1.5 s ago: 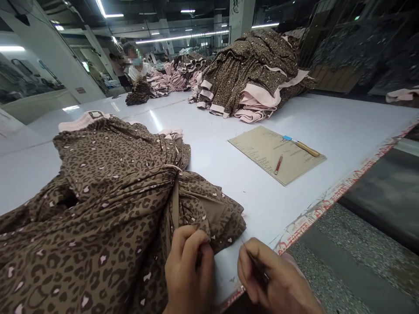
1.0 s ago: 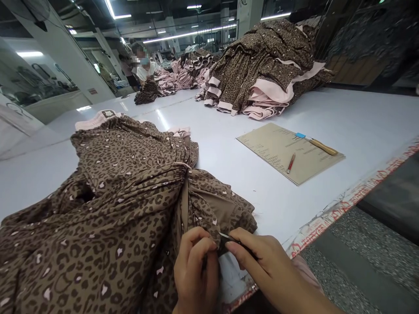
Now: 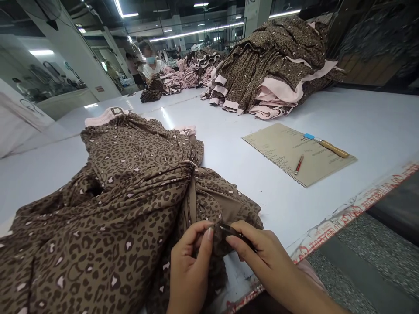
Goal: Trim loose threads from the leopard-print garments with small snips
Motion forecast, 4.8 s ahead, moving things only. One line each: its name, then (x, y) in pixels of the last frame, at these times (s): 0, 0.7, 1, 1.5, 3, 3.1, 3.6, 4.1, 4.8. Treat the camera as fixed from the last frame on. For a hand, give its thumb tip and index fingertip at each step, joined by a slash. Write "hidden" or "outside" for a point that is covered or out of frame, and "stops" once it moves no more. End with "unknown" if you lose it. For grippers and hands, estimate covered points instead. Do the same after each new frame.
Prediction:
small black thread snips: (237, 235) (231, 236) (232, 247) (275, 220) (247, 224) (243, 222) (243, 226) (253, 231) (271, 202)
tied bundle of leopard-print garments: (134, 209) (132, 212) (132, 212) (140, 202) (138, 206) (138, 206) (138, 206) (140, 203) (142, 199)
left hand: (212, 229)/(215, 228) (209, 224)/(210, 225) (205, 221)/(207, 223) (244, 220)/(239, 224) (224, 216)/(228, 214) (224, 217)/(227, 214) (227, 221)/(228, 225) (212, 227)/(221, 231) (232, 230)/(245, 226)
right hand: (227, 234)/(228, 247) (220, 233)/(225, 248) (221, 245)/(230, 263) (264, 215)/(267, 231) (235, 223)/(236, 225) (232, 220)/(231, 223) (231, 224)/(234, 228) (238, 229)/(242, 241) (271, 204)/(276, 224)

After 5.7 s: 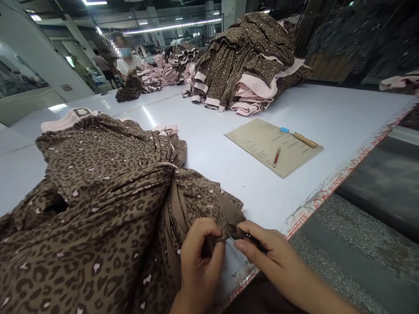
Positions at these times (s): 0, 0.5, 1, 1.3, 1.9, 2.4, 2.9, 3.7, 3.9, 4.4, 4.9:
small black thread snips: (250, 239) (244, 238) (236, 233) (236, 226) (268, 208) (268, 209) (268, 215) (243, 230) (243, 231) (249, 241) (251, 238)
tied bundle of leopard-print garments: (111, 210) (110, 210) (109, 212) (109, 213) (113, 209) (116, 207) (114, 207) (147, 180) (167, 169) (119, 195) (116, 199)
left hand: (217, 236)/(221, 239) (216, 232)/(223, 226) (213, 229)/(218, 226) (210, 224)/(215, 223) (236, 219)/(238, 225) (221, 228)/(218, 227) (229, 224)/(235, 227) (228, 232)/(233, 229) unknown
right hand: (236, 238)/(242, 252) (232, 239)/(235, 246) (228, 233)/(230, 246) (231, 227)/(229, 239) (262, 210)/(261, 219) (262, 211)/(262, 220) (260, 214)/(259, 224) (233, 231)/(235, 230) (229, 231)/(233, 229) (241, 243)/(244, 245) (240, 238)/(244, 251)

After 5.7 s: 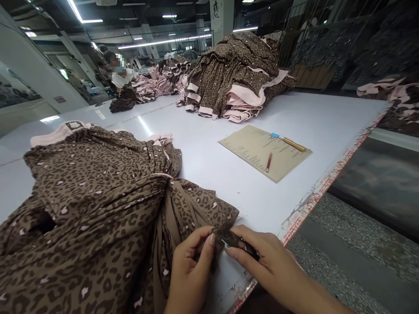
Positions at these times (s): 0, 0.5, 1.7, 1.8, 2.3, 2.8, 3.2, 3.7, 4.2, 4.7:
small black thread snips: (241, 245) (268, 213) (257, 249) (256, 259) (248, 253) (238, 250) (237, 250) (239, 263) (262, 219) (266, 222)
tied bundle of leopard-print garments: (108, 218) (108, 218) (109, 215) (109, 224) (102, 232) (99, 235) (99, 235) (98, 236) (104, 231) (108, 230)
left hand: (214, 237)/(219, 235) (222, 235)/(231, 236) (212, 256)/(224, 252) (211, 258)/(224, 255) (217, 258)/(225, 255) (216, 248)/(223, 249) (214, 248)/(221, 245) (199, 235)/(205, 238) (226, 236)/(229, 240) (220, 230)/(224, 240)
right hand: (229, 246)/(234, 254) (257, 214)/(260, 224) (246, 253)/(247, 261) (244, 264)/(246, 272) (237, 256)/(239, 270) (228, 251)/(228, 263) (225, 251)/(225, 255) (223, 263)/(224, 268) (251, 220)/(253, 230) (257, 223)/(256, 230)

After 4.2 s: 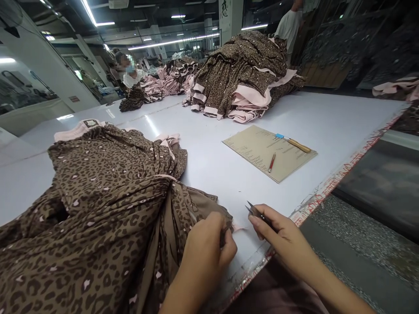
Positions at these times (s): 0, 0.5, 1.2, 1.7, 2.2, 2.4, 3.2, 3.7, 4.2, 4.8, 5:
small black thread snips: (259, 215) (264, 218) (262, 220) (240, 239) (234, 232) (235, 231) (226, 230) (223, 234) (256, 212) (242, 239) (235, 240)
left hand: (224, 230)/(227, 233) (219, 224)/(223, 233) (216, 228)/(224, 229) (206, 237)/(207, 228) (205, 238)/(210, 231) (206, 237)/(210, 230) (207, 229)/(209, 229) (208, 232)/(210, 233) (216, 235)/(220, 236) (206, 233)/(213, 230) (207, 236)/(214, 234)
right hand: (249, 216)/(251, 226) (255, 219)/(254, 226) (251, 220)/(250, 227) (225, 239)/(224, 239) (224, 232)/(229, 247) (223, 233)/(228, 243) (218, 230)/(217, 239) (216, 235)/(217, 242) (246, 213)/(248, 220) (233, 242)/(236, 250) (225, 243)/(229, 249)

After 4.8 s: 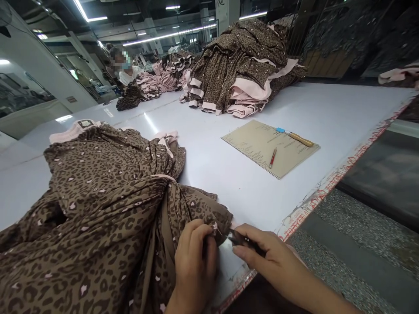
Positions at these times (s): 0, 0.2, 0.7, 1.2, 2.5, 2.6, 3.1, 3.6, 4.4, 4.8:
small black thread snips: (242, 240) (234, 241) (236, 237) (234, 234) (223, 234) (225, 239) (252, 215) (258, 216) (235, 214) (234, 224)
tied bundle of leopard-print garments: (113, 218) (112, 218) (111, 218) (111, 220) (107, 226) (106, 227) (110, 222) (116, 214) (109, 217) (110, 223)
left hand: (205, 234)/(212, 231) (206, 237)/(213, 235) (206, 237)/(212, 236) (206, 237)/(212, 234) (198, 220)/(200, 227) (197, 219)/(200, 226) (219, 224)/(224, 234) (219, 235)/(222, 241) (186, 224)/(170, 242) (206, 239)/(214, 236)
right hand: (232, 243)/(236, 251) (225, 244)/(228, 249) (226, 240)/(229, 248) (225, 235)/(227, 245) (209, 235)/(210, 239) (209, 243)/(210, 241) (242, 217)/(243, 222) (249, 217)/(250, 223) (224, 220)/(230, 231) (222, 227)/(229, 239)

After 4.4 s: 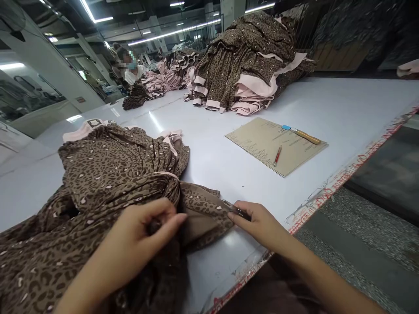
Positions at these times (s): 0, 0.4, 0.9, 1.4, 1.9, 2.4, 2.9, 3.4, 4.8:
small black thread snips: (237, 210) (236, 220) (233, 240) (234, 235) (228, 237) (256, 214) (258, 219) (233, 228) (232, 236)
left hand: (189, 218)/(174, 235) (208, 234)/(216, 231) (207, 235)/(214, 234) (207, 233)/(213, 228) (210, 232)/(215, 231) (220, 227)/(223, 236) (215, 230)/(219, 232) (216, 234)/(221, 239) (208, 239)/(213, 231)
right hand: (226, 217)/(233, 227) (224, 222)/(231, 234) (223, 240)/(227, 252) (225, 237)/(230, 247) (223, 236)/(225, 245) (248, 216)/(253, 225) (249, 220)/(254, 232) (222, 230)/(226, 240) (225, 236)/(229, 252)

